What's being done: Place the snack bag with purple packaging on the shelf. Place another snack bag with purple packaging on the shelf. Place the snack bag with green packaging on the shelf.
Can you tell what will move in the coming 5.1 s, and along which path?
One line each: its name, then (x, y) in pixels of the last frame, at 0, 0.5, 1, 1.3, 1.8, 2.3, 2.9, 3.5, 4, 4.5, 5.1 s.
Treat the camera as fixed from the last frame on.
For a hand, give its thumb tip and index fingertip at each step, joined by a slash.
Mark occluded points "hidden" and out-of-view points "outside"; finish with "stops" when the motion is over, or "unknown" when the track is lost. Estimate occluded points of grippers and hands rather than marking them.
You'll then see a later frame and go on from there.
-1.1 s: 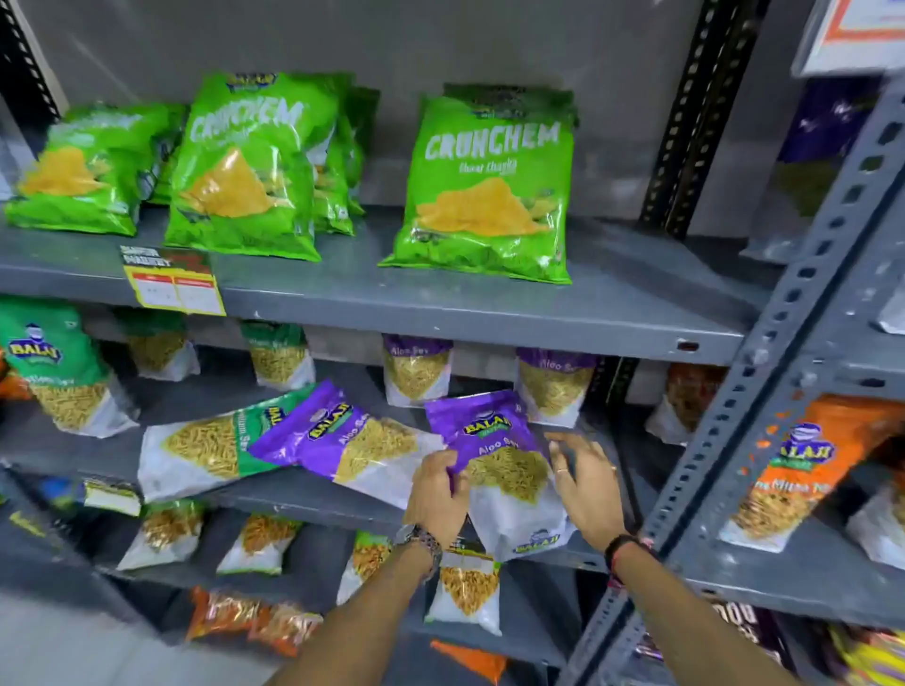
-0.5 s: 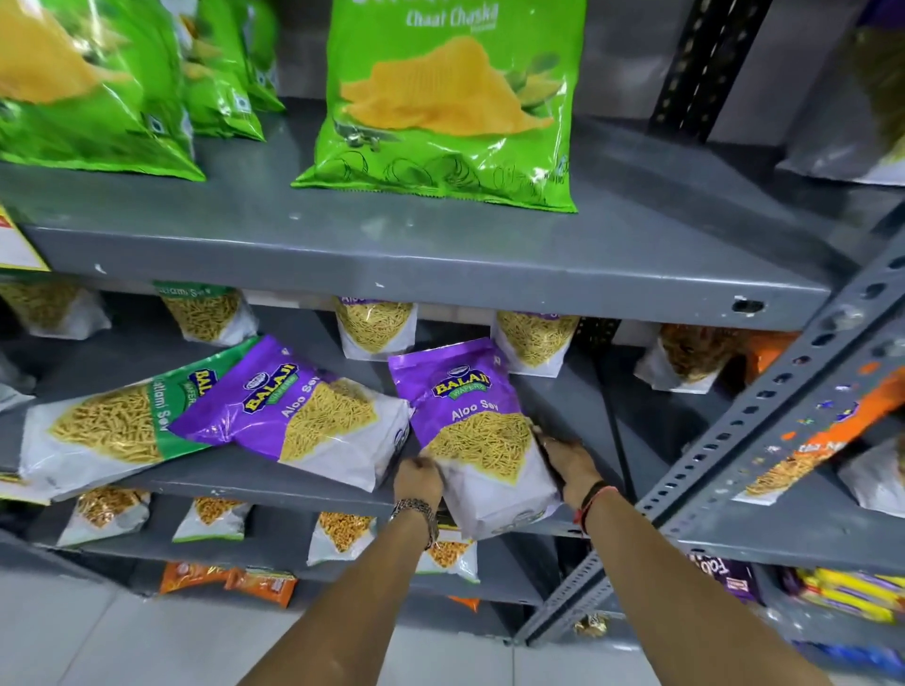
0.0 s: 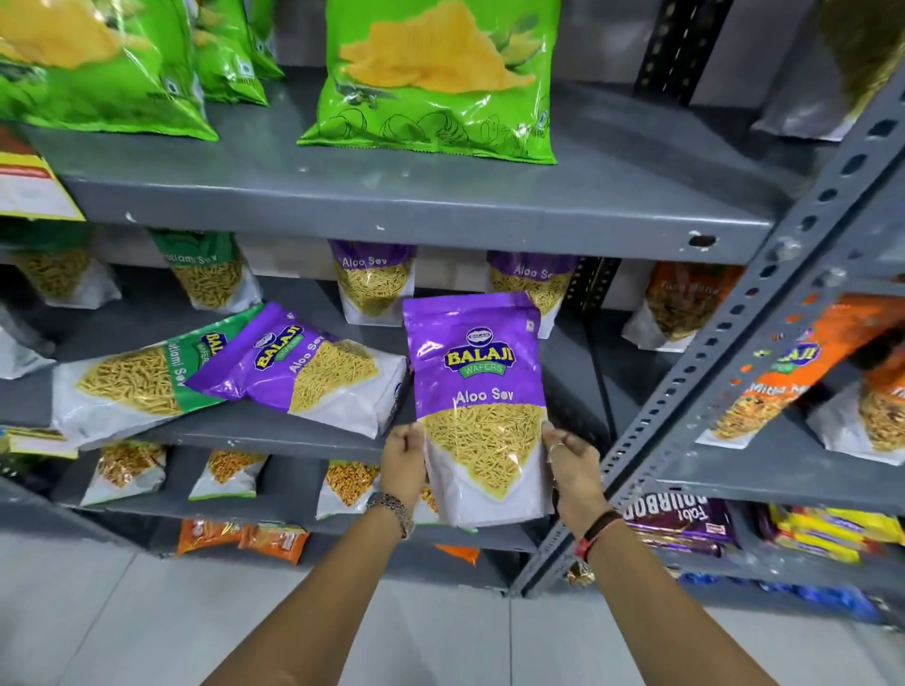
purple Aloo Sev snack bag: (481, 410) (491, 421) (503, 353) (507, 346) (515, 346) (533, 349) stops
purple Aloo Sev snack bag: (305, 371) (305, 371) (305, 371) (305, 371) (305, 371) (301, 369) (297, 375) (321, 381) (355, 330) stops
green Ratlami Sev snack bag: (144, 382) (144, 382) (144, 382) (144, 382) (144, 382) (144, 382) (144, 382) (144, 382) (144, 382) (153, 358) (182, 374)
left hand: (418, 422)/(427, 438) (415, 440)/(427, 449) (435, 346)/(445, 354) (448, 340)/(459, 345) (412, 418)/(425, 421) (288, 407)/(310, 420) (271, 404)/(281, 407) (277, 372)/(277, 381) (309, 315)/(315, 320) (257, 318)/(270, 314) (169, 342)/(168, 357)
right hand: (542, 427)/(536, 441) (564, 451)/(549, 462) (562, 368)/(555, 376) (565, 355)/(554, 357) (500, 417)/(487, 410) (358, 332)/(357, 351) (370, 389)/(375, 383) (388, 431)/(393, 433) (430, 372)/(424, 359) (383, 417)/(390, 413) (177, 412)/(179, 415)

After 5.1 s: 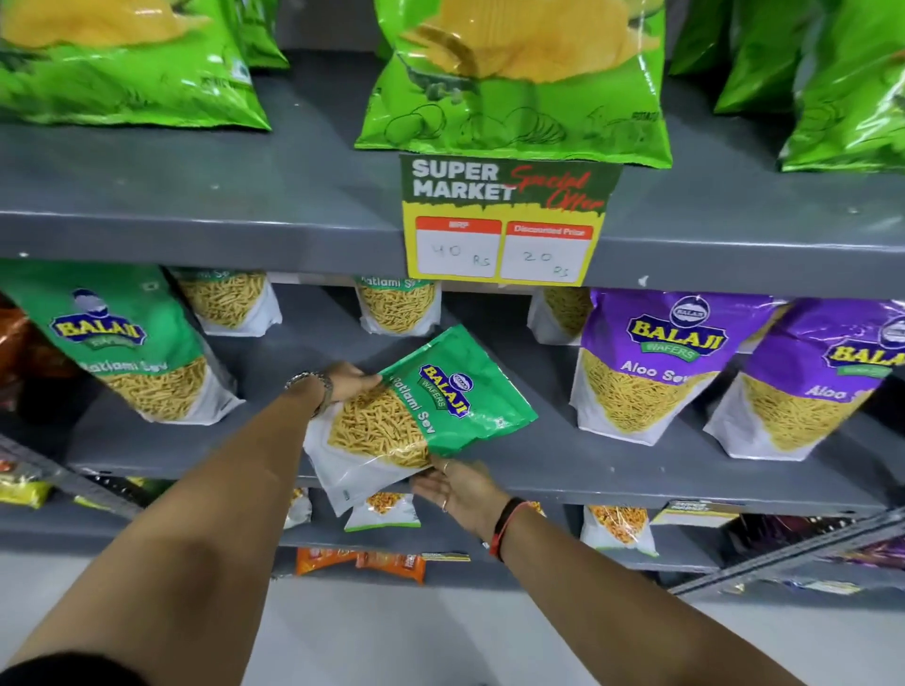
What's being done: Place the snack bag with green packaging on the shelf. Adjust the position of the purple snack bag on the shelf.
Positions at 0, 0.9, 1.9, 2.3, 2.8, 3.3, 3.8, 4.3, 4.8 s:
purple Aloo Sev snack bag: (809, 380) (809, 380) (809, 380) (809, 380) (809, 380) (809, 380) (809, 380) (809, 380) (789, 377)
purple Aloo Sev snack bag: (651, 368) (651, 368) (651, 368) (651, 368) (651, 368) (651, 368) (633, 364) (606, 356) (606, 356)
green Ratlami Sev snack bag: (410, 416) (494, 421) (448, 357) (436, 348) (377, 338) (370, 347) stops
left hand: (383, 379)/(372, 394) (430, 431)/(437, 433) (391, 361)/(403, 366) (377, 367)/(388, 368) (317, 356)/(328, 356) (507, 402)/(518, 411) (582, 384)/(572, 376) (564, 416)/(561, 407) (731, 401)/(757, 428)
right hand: (427, 463)/(417, 464) (560, 415)/(549, 419) (509, 361)/(502, 369) (491, 408)/(472, 389) (434, 395)/(428, 368) (675, 445)/(673, 430) (677, 410)/(657, 395) (690, 433)/(670, 414) (842, 419)/(829, 411)

